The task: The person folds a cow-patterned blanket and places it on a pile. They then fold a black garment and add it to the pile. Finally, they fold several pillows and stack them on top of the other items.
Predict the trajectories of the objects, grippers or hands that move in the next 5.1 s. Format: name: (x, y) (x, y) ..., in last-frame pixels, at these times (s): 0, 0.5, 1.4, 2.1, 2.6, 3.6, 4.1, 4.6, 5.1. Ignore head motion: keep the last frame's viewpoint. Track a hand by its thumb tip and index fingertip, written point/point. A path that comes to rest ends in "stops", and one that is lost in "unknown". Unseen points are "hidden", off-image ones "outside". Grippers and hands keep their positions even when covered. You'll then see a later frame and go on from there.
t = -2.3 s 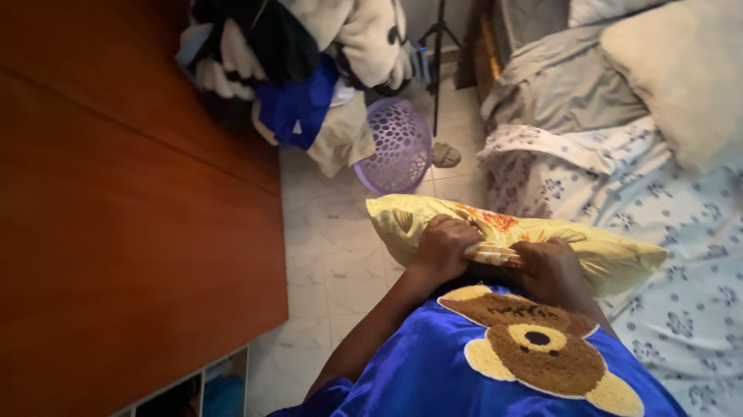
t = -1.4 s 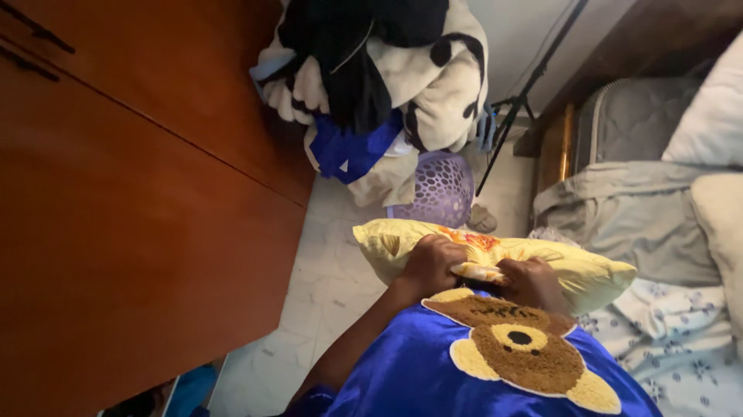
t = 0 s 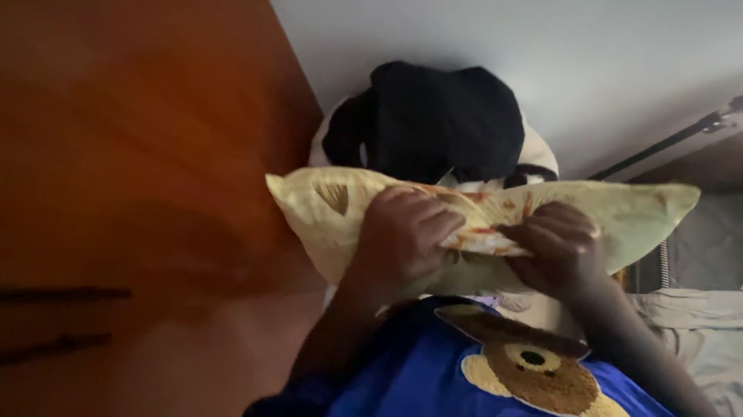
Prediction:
yellow floral pillow: (476, 226) (413, 109) (416, 102) (415, 101) (413, 95) (393, 128) stops
left hand: (447, 253)/(458, 220) (441, 70)/(429, 9) (409, 65)/(394, 39) (409, 77)/(391, 44) (405, 82)/(388, 48) (516, 366)/(531, 315) outside/(554, 406) outside outside
right hand: (503, 235)/(501, 230) (453, 89)/(476, 25) (421, 112)/(439, 69) (421, 115)/(440, 73) (458, 172)/(484, 137) outside outside outside outside

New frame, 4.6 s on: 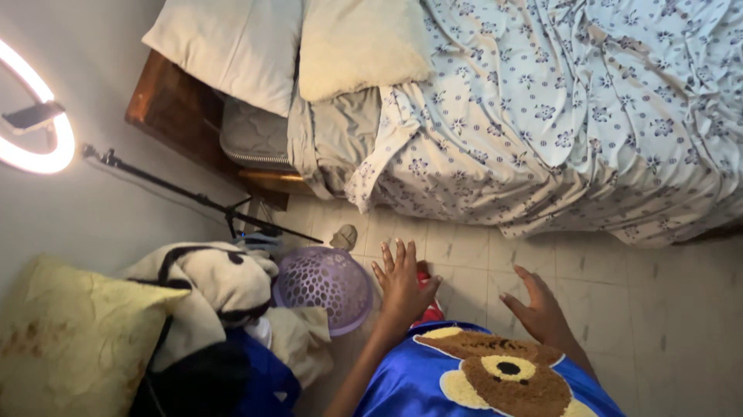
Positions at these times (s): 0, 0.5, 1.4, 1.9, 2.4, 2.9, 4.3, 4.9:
left hand: (438, 280)/(409, 242) (417, 193)/(393, 159) (491, 154)/(483, 114) (582, 154)/(570, 116) (621, 131)/(606, 95) (652, 82)/(648, 46) outside (729, 46)/(705, 15)
right hand: (504, 297)/(517, 268) (477, 214)/(490, 190) (535, 189)/(554, 168) (626, 187)/(648, 159) (669, 162)/(694, 142) (678, 119)/(706, 101) outside outside

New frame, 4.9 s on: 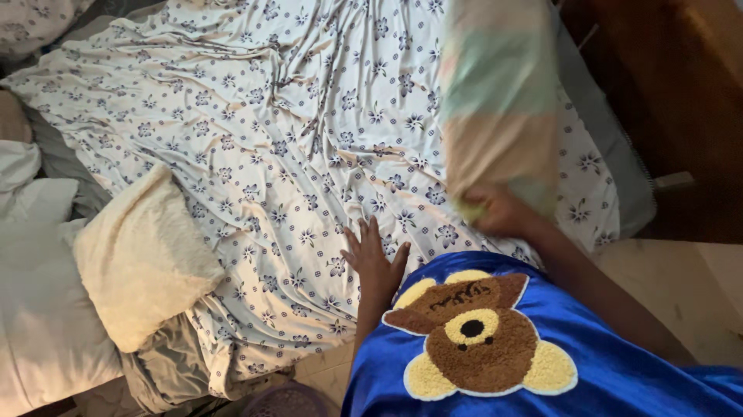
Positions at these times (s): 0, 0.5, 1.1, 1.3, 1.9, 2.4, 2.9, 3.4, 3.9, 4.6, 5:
pastel striped Paul Frank pillow: (502, 98) (419, 153) (418, 163) (417, 161) (414, 166) (401, 196) (409, 195) (417, 186) (424, 178) (415, 188) (421, 192)
left hand: (408, 247)/(372, 218) (407, 248)/(374, 217) (406, 251)/(375, 219) (402, 256)/(370, 226) (396, 255)/(361, 221) (373, 230)/(354, 178) (387, 242)/(391, 195) (373, 244)/(360, 195) (375, 242)/(363, 196) (393, 187)/(390, 171) (380, 190)/(378, 187)
right hand: (469, 223)/(457, 195) (472, 259)/(472, 254) (456, 236)/(464, 192) (453, 236)/(456, 192) (483, 261)/(479, 228) (492, 245)/(487, 230) (443, 250)/(438, 206) (418, 254)/(407, 208) (427, 214)/(429, 207) (471, 217)/(474, 212) (476, 196)/(478, 192)

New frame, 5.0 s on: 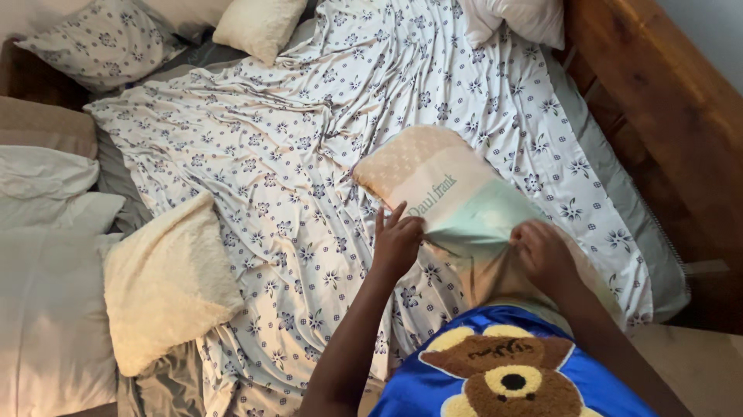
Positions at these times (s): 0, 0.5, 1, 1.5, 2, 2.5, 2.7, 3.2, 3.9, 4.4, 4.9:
pastel striped Paul Frank pillow: (478, 226) (421, 242) (429, 279) (413, 274) (444, 295) (444, 286) (460, 283) (495, 302) outside outside outside
left hand: (423, 236)/(421, 233) (404, 220)/(402, 225) (356, 273)/(354, 276) (397, 300)/(366, 257) (397, 314)/(396, 294) (418, 308)/(415, 296) (436, 313)/(432, 300) (474, 347)/(467, 327) outside outside outside
right hand: (516, 245)/(517, 240) (501, 198)/(503, 191) (434, 316)/(413, 259) (438, 279)/(421, 266) (472, 289)/(453, 269) (481, 283)/(455, 263) (490, 278)/(466, 264) (527, 296)/(496, 282) outside outside outside

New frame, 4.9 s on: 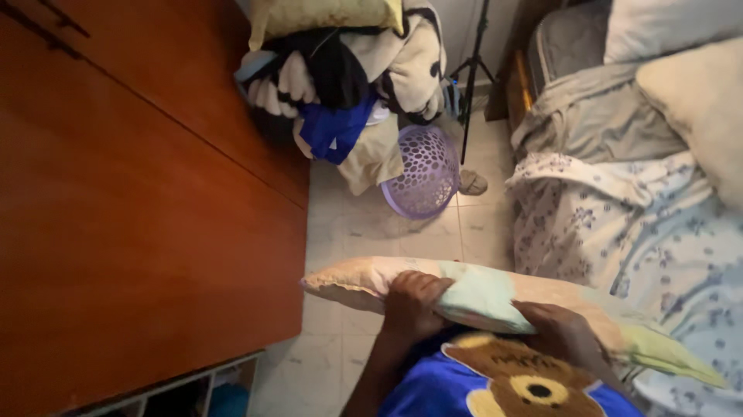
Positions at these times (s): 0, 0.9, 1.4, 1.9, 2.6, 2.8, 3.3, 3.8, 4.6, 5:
pastel striped Paul Frank pillow: (493, 303) (423, 186) (386, 97) (328, 11) outside outside outside outside outside outside
left hand: (449, 313)/(450, 285) (357, 164)/(361, 137) (311, 35)/(314, 2) outside outside outside outside outside (392, 20)/outside (466, 142)/(489, 108)
right hand: (523, 340)/(516, 305) (435, 180)/(419, 156) (393, 49)/(381, 33) outside outside outside outside outside (464, 160)/(480, 163) (465, 181)/(483, 180)

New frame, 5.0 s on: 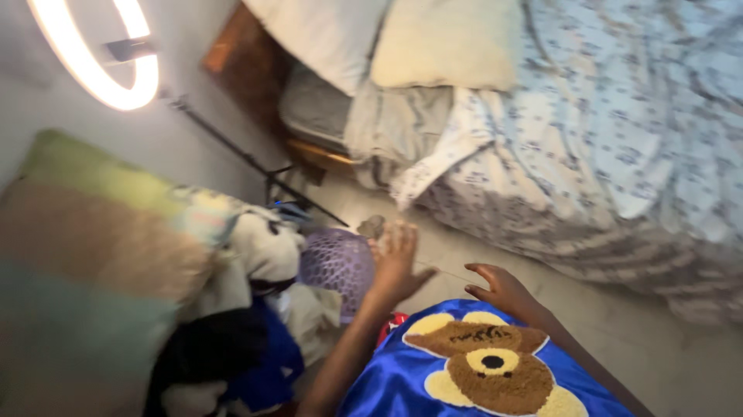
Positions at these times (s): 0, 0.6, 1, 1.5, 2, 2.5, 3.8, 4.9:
large white pillow: (319, 35) (319, 35) (319, 35) (319, 35) (319, 35) (319, 35) outside (364, 24)
left hand: (437, 273)/(411, 227) (497, 281)/(479, 233) (458, 246)/(433, 206) (405, 176)/(380, 143) (380, 134)/(355, 102) (376, 83)/(344, 59) (354, 45)/(314, 24) (357, 51)/(354, 8)
right hand: (469, 290)/(470, 266) (534, 304)/(540, 287) (477, 261)/(479, 240) (438, 194)/(446, 176) (409, 147)/(407, 108) (400, 91)/(398, 58) (352, 20)/(339, 17) (363, 62)/(359, 6)

